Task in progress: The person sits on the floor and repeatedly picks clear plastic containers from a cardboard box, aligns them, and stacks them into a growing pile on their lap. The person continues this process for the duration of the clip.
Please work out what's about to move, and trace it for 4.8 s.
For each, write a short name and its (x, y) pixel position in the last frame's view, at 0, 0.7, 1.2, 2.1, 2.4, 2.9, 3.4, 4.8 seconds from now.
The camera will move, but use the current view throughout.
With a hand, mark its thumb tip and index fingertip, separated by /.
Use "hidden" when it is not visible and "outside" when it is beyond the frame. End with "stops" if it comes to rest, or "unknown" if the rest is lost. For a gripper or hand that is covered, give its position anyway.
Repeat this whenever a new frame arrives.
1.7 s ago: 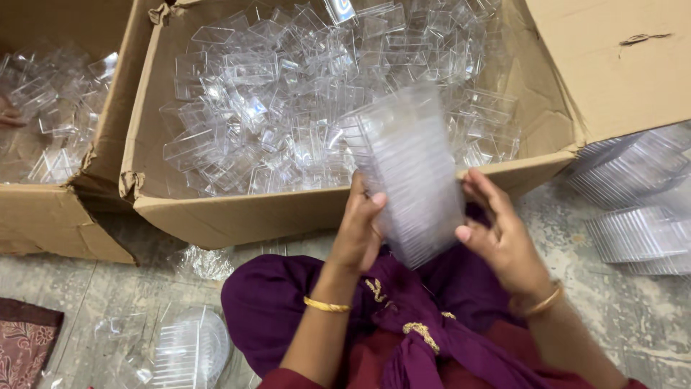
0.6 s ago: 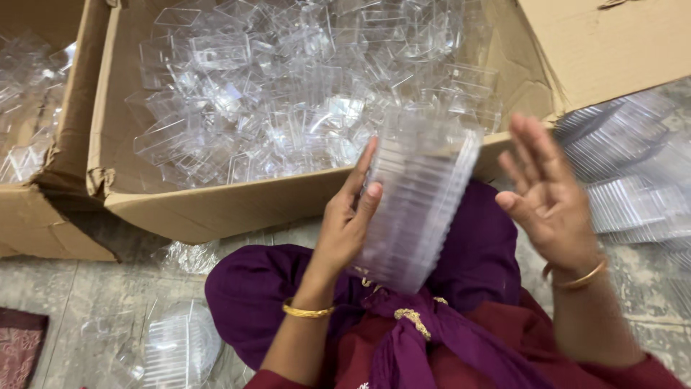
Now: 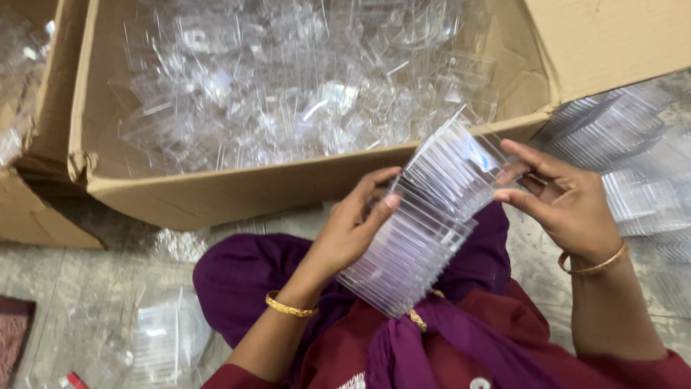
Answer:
stack of clear plastic containers: (421, 216) (419, 240) (426, 247) (399, 301) (375, 280) (461, 214) (410, 156) (303, 205)
short stack of clear containers: hidden hidden hidden (569, 183) (572, 237) hidden hidden hidden
clear plastic container: hidden hidden hidden hidden hidden (269, 114) (264, 158) hidden
left hand: (396, 199)/(394, 166) (381, 235)/(379, 181) (389, 235)/(407, 187) (379, 249)/(389, 214) (331, 232)/(355, 238) (268, 132)/(263, 115) (246, 175)/(244, 166) (264, 167)/(244, 142)
right hand: (504, 196)/(509, 145) (493, 250)/(504, 183) (465, 279)/(451, 263) (543, 221)/(584, 200) (559, 238)/(580, 234) (449, 227)/(461, 193) (410, 182)/(431, 115) (319, 126)/(309, 108)

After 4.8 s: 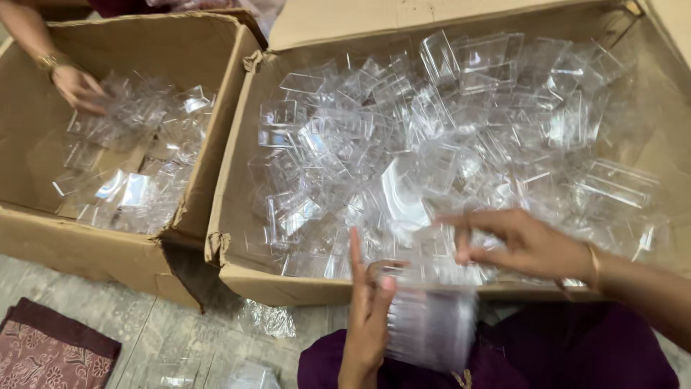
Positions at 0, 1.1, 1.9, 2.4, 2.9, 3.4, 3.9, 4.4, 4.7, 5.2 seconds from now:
stack of clear plastic containers: (430, 326) (431, 359) outside outside outside outside (582, 325) (608, 320) (554, 276) (574, 310)
clear plastic container: hidden hidden (509, 206) (491, 334) hidden hidden hidden hidden hidden hidden
left hand: (394, 278)/(363, 236) (390, 322)/(380, 280) (491, 375)/(478, 356) (452, 374)/(442, 332) (469, 359)/(466, 331) (463, 353)/(461, 321) (441, 197)/(418, 164) (424, 303)/(404, 232) (508, 382)/(469, 280) (543, 376)/(512, 304)
right hand: (457, 240)/(438, 212) (428, 283)/(400, 278) (504, 231)/(532, 213) (501, 340)/(480, 284) outside/(550, 304) outside/(591, 294) (568, 371)/(565, 335) (576, 347)/(575, 312) (561, 327)/(558, 291) (569, 355)/(570, 306)

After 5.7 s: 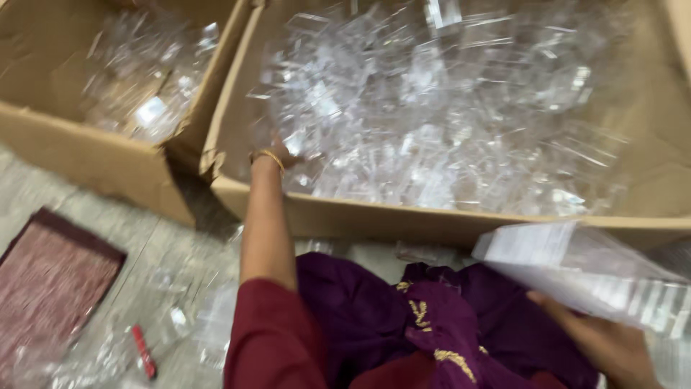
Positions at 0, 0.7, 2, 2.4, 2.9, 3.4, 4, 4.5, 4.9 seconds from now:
stack of clear plastic containers: (583, 276) (512, 286) (434, 300) (473, 311) (446, 276) (438, 291) (478, 332) (489, 339) (500, 337)
clear plastic container: hidden hidden (580, 105) (524, 278) hidden hidden hidden hidden hidden
clear plastic container: hidden hidden hidden hidden (504, 151) (584, 172) hidden hidden hidden
left hand: (304, 126)/(267, 99) (454, 322)/(457, 263) (410, 296)/(413, 250) (454, 295)/(448, 246) (424, 253)/(414, 218) (413, 264)/(410, 223) (464, 293)/(468, 249) (476, 308)/(469, 279) (448, 330)/(466, 280)
right hand: (536, 300)/(554, 282) (520, 324)/(538, 277) (602, 106)/(598, 107) (522, 245)/(520, 242) (510, 151)/(517, 150) (606, 154)/(618, 153) (539, 359)/(528, 284) (559, 379)/(569, 312) (574, 375)/(584, 309)

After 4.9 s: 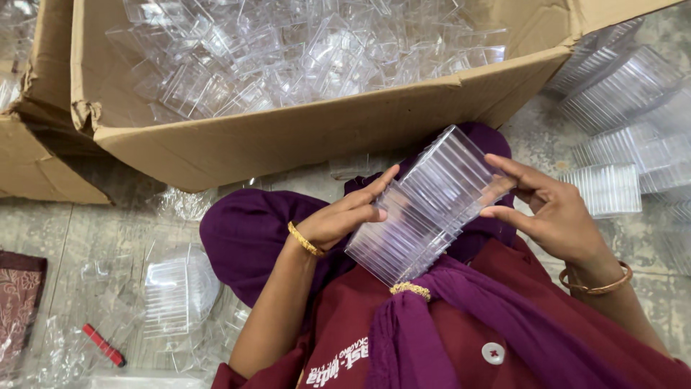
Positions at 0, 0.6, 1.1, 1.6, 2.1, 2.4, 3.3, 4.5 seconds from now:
stack of clear plastic containers: (429, 207) (429, 206) (441, 199) (429, 254) (388, 191) (370, 193) (305, 189) (325, 163)
short stack of clear containers: hidden hidden hidden (564, 204) (572, 168) hidden hidden hidden
left hand: (382, 215)/(393, 171) (381, 216)/(402, 169) (400, 187)/(410, 155) (416, 205)/(446, 191) (378, 188)/(370, 155) (361, 175)/(354, 158) (265, 176)/(261, 165) (295, 149)/(285, 124)
right hand: (490, 216)/(490, 159) (498, 215)/(500, 161) (456, 226)/(434, 213) (545, 218)/(585, 206) (539, 172)/(583, 163) (355, 75)/(341, 61) (298, 77)/(296, 55) (367, 120)/(342, 100)

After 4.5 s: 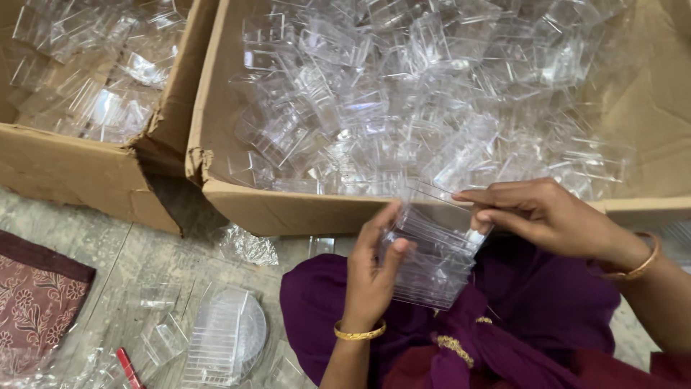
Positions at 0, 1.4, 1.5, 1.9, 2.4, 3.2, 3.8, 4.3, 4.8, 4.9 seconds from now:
stack of clear plastic containers: (430, 259) (444, 277) (437, 277) (424, 264) (374, 278) (370, 279) (397, 276) (413, 276) (411, 288) (419, 288)
clear plastic container: hidden hidden hidden hidden hidden hidden (425, 136) (444, 101) hidden hidden
clear plastic container: hidden hidden hidden hidden hidden hidden hidden hidden (439, 124) (449, 98)
left hand: (402, 240)/(387, 204) (422, 247)/(418, 228) (415, 248)/(410, 237) (389, 231)/(363, 194) (336, 251)/(327, 231) (333, 245)/(328, 224) (365, 243)/(366, 223) (387, 241)/(382, 220) (390, 251)/(383, 229) (399, 250)/(392, 225)
right hand: (478, 221)/(450, 191) (453, 165)/(438, 144) (436, 146)/(422, 102) (445, 221)/(444, 218) (361, 114)/(359, 101) (368, 128)/(365, 119) (426, 147)/(424, 122) (481, 108)/(489, 84) (434, 105)/(420, 101) (461, 95)/(451, 95)

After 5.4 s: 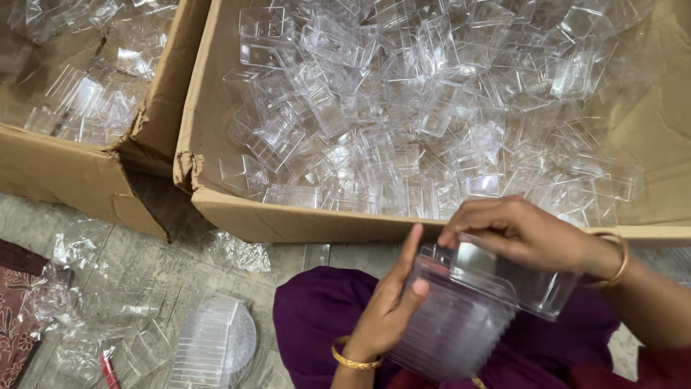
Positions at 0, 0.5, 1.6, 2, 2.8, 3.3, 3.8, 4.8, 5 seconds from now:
stack of clear plastic containers: (453, 319) (411, 315) (481, 311) (565, 240) (525, 265) (551, 285) (541, 294) (526, 296) (559, 282)
left hand: (432, 284)/(415, 228) (358, 290)/(362, 239) (467, 260)/(463, 220) (582, 305)/(541, 227) (565, 319)/(500, 218) (533, 267)/(507, 205) (535, 259)/(512, 223) (559, 241)/(524, 235) (571, 244)/(534, 239)
right hand: (461, 243)/(438, 237) (370, 183)/(362, 145) (555, 289)/(536, 254) (532, 306)/(564, 264) (540, 327)/(559, 281) (588, 335)/(607, 251) (601, 334)/(625, 264) (671, 316)/outside (646, 320)/(675, 268)

